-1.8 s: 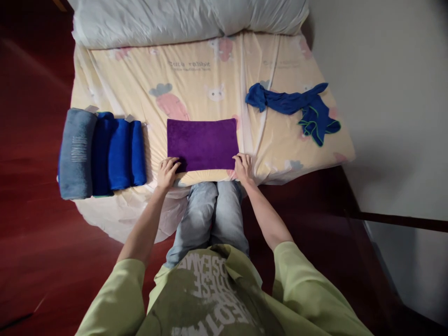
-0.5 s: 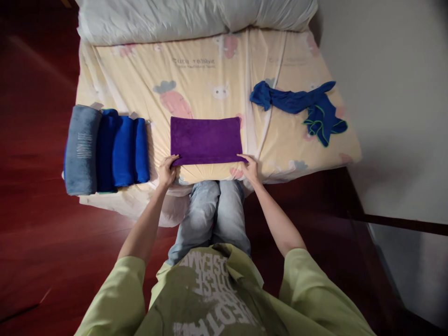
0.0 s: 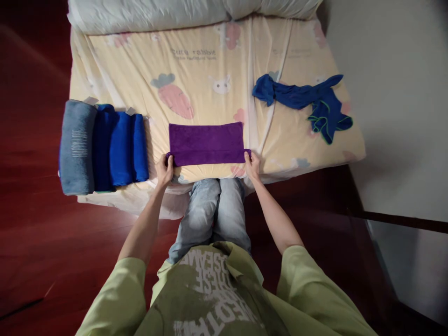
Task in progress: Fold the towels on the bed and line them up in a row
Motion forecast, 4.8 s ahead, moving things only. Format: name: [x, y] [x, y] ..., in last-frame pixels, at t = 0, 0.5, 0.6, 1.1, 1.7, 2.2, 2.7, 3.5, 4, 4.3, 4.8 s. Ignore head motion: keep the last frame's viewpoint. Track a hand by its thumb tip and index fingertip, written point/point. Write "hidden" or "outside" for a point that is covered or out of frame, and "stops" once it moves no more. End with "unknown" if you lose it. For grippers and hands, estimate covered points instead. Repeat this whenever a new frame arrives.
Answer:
purple towel: [206, 145] [206, 146] [206, 146] [206, 146] [205, 145] [206, 142] [206, 151] stops
left hand: [171, 156]/[172, 159] [173, 157]/[172, 158] [173, 157]/[172, 158] [174, 158]/[171, 155] [185, 169]/[185, 155] [175, 160]/[177, 154] [173, 157]/[170, 153] [173, 158]/[170, 152] [174, 159]/[170, 152] [182, 166]/[185, 156] [173, 167]/[182, 158]
right hand: [246, 152]/[246, 160] [243, 151]/[245, 160] [243, 151]/[245, 160] [242, 153]/[244, 156] [239, 166]/[235, 154] [242, 155]/[240, 151] [241, 148]/[243, 155] [240, 149]/[243, 155] [240, 150]/[241, 149] [239, 162]/[232, 153] [245, 160]/[234, 155]

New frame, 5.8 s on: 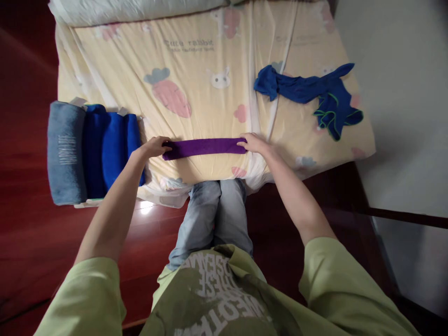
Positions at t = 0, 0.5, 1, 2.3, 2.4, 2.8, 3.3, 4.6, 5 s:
purple towel: [205, 147] [206, 147] [205, 151] [90, 163] stops
left hand: [171, 149]/[171, 146] [181, 159]/[180, 151] [170, 163]/[175, 158] [106, 219]/[103, 205] [131, 232]/[131, 219] [172, 222]/[180, 211] [212, 215]/[214, 201] [214, 195]/[212, 179] [218, 197]/[213, 182]
right hand: [236, 144]/[237, 143] [233, 155]/[229, 149] [236, 147]/[231, 145] [112, 130]/[88, 118] [143, 145]/[128, 131] [219, 218]/[212, 209] [222, 217]/[214, 213] [259, 110]/[259, 99] [263, 101]/[259, 100]

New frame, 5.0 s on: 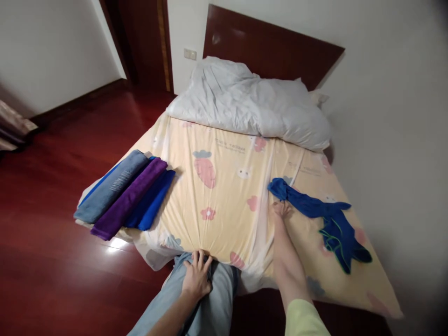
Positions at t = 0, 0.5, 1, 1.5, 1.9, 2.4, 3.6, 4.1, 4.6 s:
long plain blue towel: [305, 203] [241, 233] [239, 252] [226, 292] [226, 306] outside [133, 263] [171, 309] [240, 282]
left hand: [209, 279]/[211, 256] [202, 273]/[205, 260] [193, 304]/[198, 281] outside outside outside unknown
right hand: [276, 201]/[273, 199] [204, 280]/[205, 274] outside/[231, 328] outside outside outside outside outside outside

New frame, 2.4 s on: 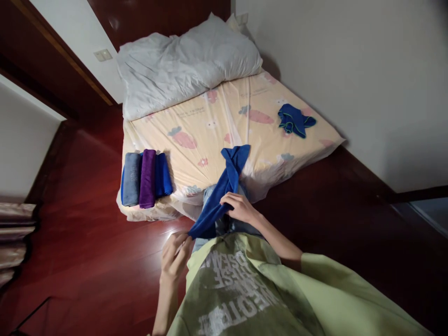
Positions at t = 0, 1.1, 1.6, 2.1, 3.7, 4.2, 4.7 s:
long plain blue towel: [224, 191] [176, 212] [198, 194] [223, 165] [221, 136] [225, 158] [221, 164]
right hand: [227, 206]/[219, 207] [271, 191]/[267, 191] [296, 170]/[295, 168] [342, 124]/[342, 123] [290, 125]/[291, 127] [281, 157]/[281, 159] [272, 146]/[270, 144]

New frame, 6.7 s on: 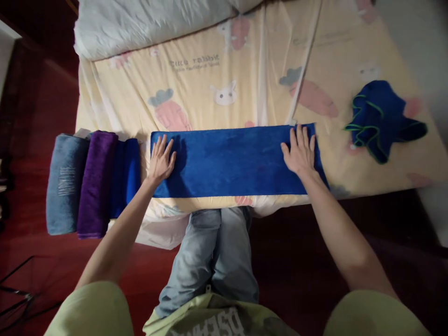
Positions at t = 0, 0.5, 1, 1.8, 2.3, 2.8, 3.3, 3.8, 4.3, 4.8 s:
left hand: [176, 153]/[173, 139] [172, 180]/[163, 165] [182, 199]/[182, 182] [184, 202]/[184, 184] [184, 202]/[184, 185] [184, 202]/[184, 185] [190, 177]/[194, 173] [228, 128]/[231, 127] [233, 130]/[233, 128] [234, 127]/[234, 124]
right hand: [286, 146]/[295, 130] [307, 176]/[317, 161] [250, 209]/[261, 189] [231, 204]/[237, 196] [232, 187]/[234, 181] [230, 188]/[232, 184] [231, 188]/[233, 183] [232, 191]/[232, 186] [232, 190]/[232, 186] [233, 195]/[232, 191]

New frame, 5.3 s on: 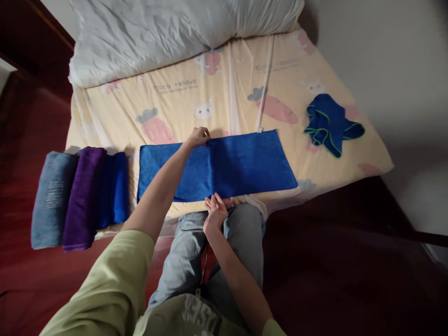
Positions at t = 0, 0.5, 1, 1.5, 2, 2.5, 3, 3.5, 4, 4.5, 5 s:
long plain blue towel: [216, 167] [200, 163] [145, 139] [83, 198] [132, 302] [138, 175] [164, 169] [179, 176] [180, 182] stops
left hand: [210, 139]/[210, 138] [184, 103]/[178, 103] unknown
right hand: [213, 195]/[213, 193] [231, 196]/[231, 189] unknown

